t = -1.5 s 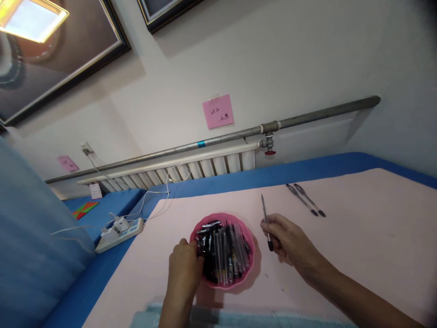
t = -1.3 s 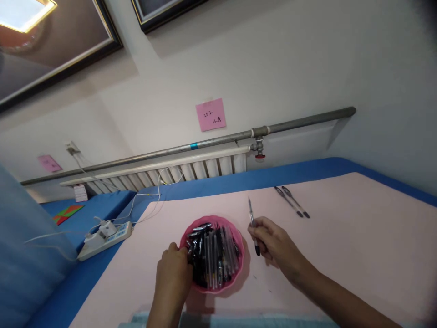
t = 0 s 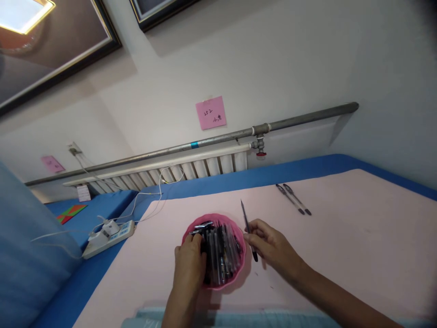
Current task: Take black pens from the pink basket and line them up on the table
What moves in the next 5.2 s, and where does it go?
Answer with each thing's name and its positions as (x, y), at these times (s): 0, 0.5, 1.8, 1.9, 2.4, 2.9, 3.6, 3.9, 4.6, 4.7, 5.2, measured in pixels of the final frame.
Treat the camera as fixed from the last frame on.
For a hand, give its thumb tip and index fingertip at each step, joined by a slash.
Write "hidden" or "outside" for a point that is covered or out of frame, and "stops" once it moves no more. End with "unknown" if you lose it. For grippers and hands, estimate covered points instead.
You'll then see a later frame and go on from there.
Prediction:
black gel pen: (249, 231) (243, 239) (229, 264) (230, 265) (232, 265) (239, 262) (256, 229) stops
left hand: (201, 253)/(205, 242) (203, 245)/(204, 242) (206, 231)/(205, 232) (208, 231)/(208, 232) (210, 226)/(214, 228) (223, 230)/(225, 234) (184, 236)/(187, 235) (189, 246)/(190, 243) (188, 241)/(189, 244) (187, 240)/(188, 242) (184, 239)/(185, 242)
right hand: (245, 233)/(250, 238) (241, 245)/(243, 247) (237, 277)/(234, 277) (237, 275)/(234, 275) (236, 273)/(233, 274) (236, 264)/(236, 267) (252, 229)/(255, 234) stops

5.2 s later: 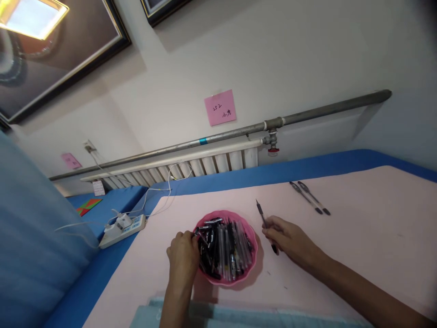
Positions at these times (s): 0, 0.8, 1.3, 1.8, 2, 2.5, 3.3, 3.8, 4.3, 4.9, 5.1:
black gel pen: (267, 228) (266, 227) (266, 228) (265, 228) (265, 228) (259, 231) (245, 264) (246, 264) stops
left hand: (193, 235)/(195, 237) (205, 249)/(209, 243) (205, 245)/(210, 246) (207, 250)/(211, 250) (207, 250)/(210, 249) (204, 228)/(204, 228) (220, 231)/(219, 228) (226, 231)/(227, 229) (227, 227)/(229, 226) (228, 228)/(227, 235) (226, 226)/(230, 227)
right hand: (264, 229)/(266, 232) (263, 229)/(266, 232) (263, 229)/(267, 233) (263, 230)/(267, 233) (262, 230)/(267, 234) (257, 238)/(258, 241) (250, 274)/(249, 275) (247, 269)/(249, 273) (247, 267)/(247, 271) (247, 268)/(248, 272) (247, 265)/(248, 273)

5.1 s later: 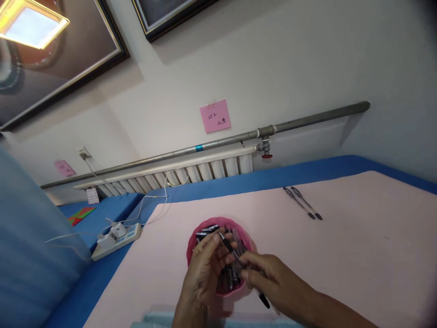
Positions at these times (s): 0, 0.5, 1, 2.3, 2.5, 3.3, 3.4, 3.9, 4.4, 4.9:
black gel pen: (244, 269) (244, 271) (244, 273) (248, 259) (240, 269) (236, 271) (238, 268) (257, 216) (313, 200) (313, 201)
clear pen cap with black clip: hidden hidden hidden (206, 249) (200, 237) (208, 240) (214, 241) (246, 199) (304, 192) (302, 192)
left hand: (221, 233)/(226, 234) (224, 236)/(226, 242) (227, 239)/(225, 240) (210, 254)/(214, 243) (204, 237)/(203, 237) (212, 238)/(209, 240) (215, 240)/(212, 241) (221, 239)/(218, 234) (227, 245)/(222, 240) (228, 247)/(223, 243)
right hand: (243, 272)/(244, 281) (242, 274)/(246, 283) (244, 276)/(248, 286) (246, 259)/(245, 266) (242, 274)/(239, 281) (242, 278)/(240, 288) (242, 276)/(240, 285) (269, 236)/(259, 229) (318, 210)/(321, 208) (316, 213)/(321, 213)

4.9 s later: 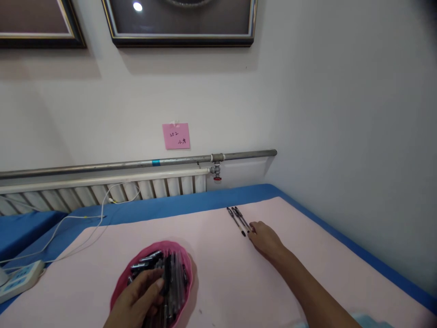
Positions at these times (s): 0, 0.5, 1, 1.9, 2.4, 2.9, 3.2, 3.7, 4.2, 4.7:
thin black ink refill: hidden hidden hidden hidden hidden hidden (162, 251) (146, 255) (144, 255) (131, 259)
left hand: (166, 276)/(163, 271) (168, 279)/(166, 274) (156, 274)/(155, 270) (157, 274)/(162, 273) (169, 277)/(165, 282) (169, 279)/(168, 283) (159, 268)/(163, 274) (156, 261)/(155, 266) (157, 262)/(155, 268) (140, 256)/(137, 262)
right hand: (247, 230)/(250, 229) (246, 231)/(247, 228) (249, 225)/(246, 226) (216, 252)/(216, 261) (216, 252)/(216, 262) (186, 279)/(184, 288) (181, 281)/(179, 280) (182, 281)/(175, 272) (182, 283)/(175, 282) (182, 281)/(169, 282)

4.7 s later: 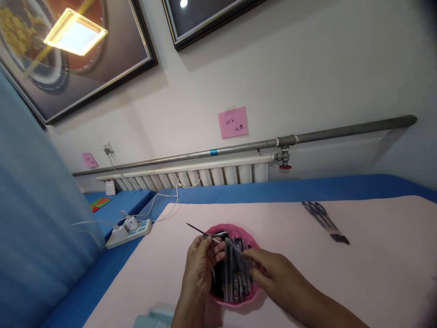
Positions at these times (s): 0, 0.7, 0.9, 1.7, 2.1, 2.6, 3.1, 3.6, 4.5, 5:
thin black ink refill: (206, 234) (210, 234) (211, 235) (249, 241) (248, 242) (244, 253) (232, 261) (233, 263) hidden hidden
clear pen barrel: (243, 256) (244, 263) (244, 263) (261, 262) (260, 262) (257, 269) (248, 275) (248, 277) (242, 272) (251, 276)
left hand: (213, 234)/(210, 237) (217, 234)/(216, 238) (217, 234)/(217, 240) (206, 253)/(210, 253) (215, 286)/(222, 276) (215, 244)/(217, 250) (212, 235)/(212, 242) (214, 238)/(214, 246) (227, 244)/(224, 249) (240, 250)/(234, 258)
right hand: (255, 268)/(241, 264) (255, 272)/(247, 278) (256, 274)/(248, 278) (255, 258)/(253, 257) (257, 260)/(255, 260) (255, 269)/(250, 268) (255, 280)/(252, 287) (257, 282)/(254, 289) (251, 284)/(245, 287) (251, 284)/(249, 282)

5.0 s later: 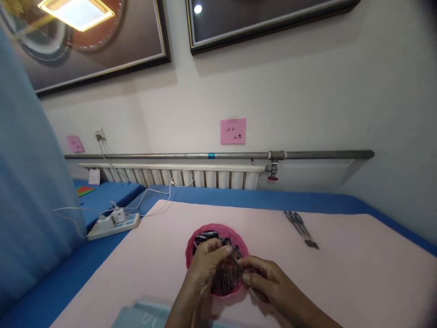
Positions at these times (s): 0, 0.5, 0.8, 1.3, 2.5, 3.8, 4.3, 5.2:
clear pen barrel: (242, 269) (262, 279) (258, 284) (268, 259) (269, 258) (267, 256) (271, 261) (272, 261)
left hand: (234, 245)/(227, 253) (227, 239)/(228, 241) (249, 252)/(248, 260) (204, 227)/(203, 227) (202, 262)/(206, 261) (220, 257)/(217, 250) (241, 260)/(233, 261) (249, 270)/(239, 262)
right hand: (242, 275)/(238, 274) (264, 283)/(261, 289) (260, 290)/(261, 300) (267, 261)/(268, 266) (266, 259)/(270, 268) (266, 260)/(268, 267) (265, 261)/(266, 263) (264, 260)/(266, 264)

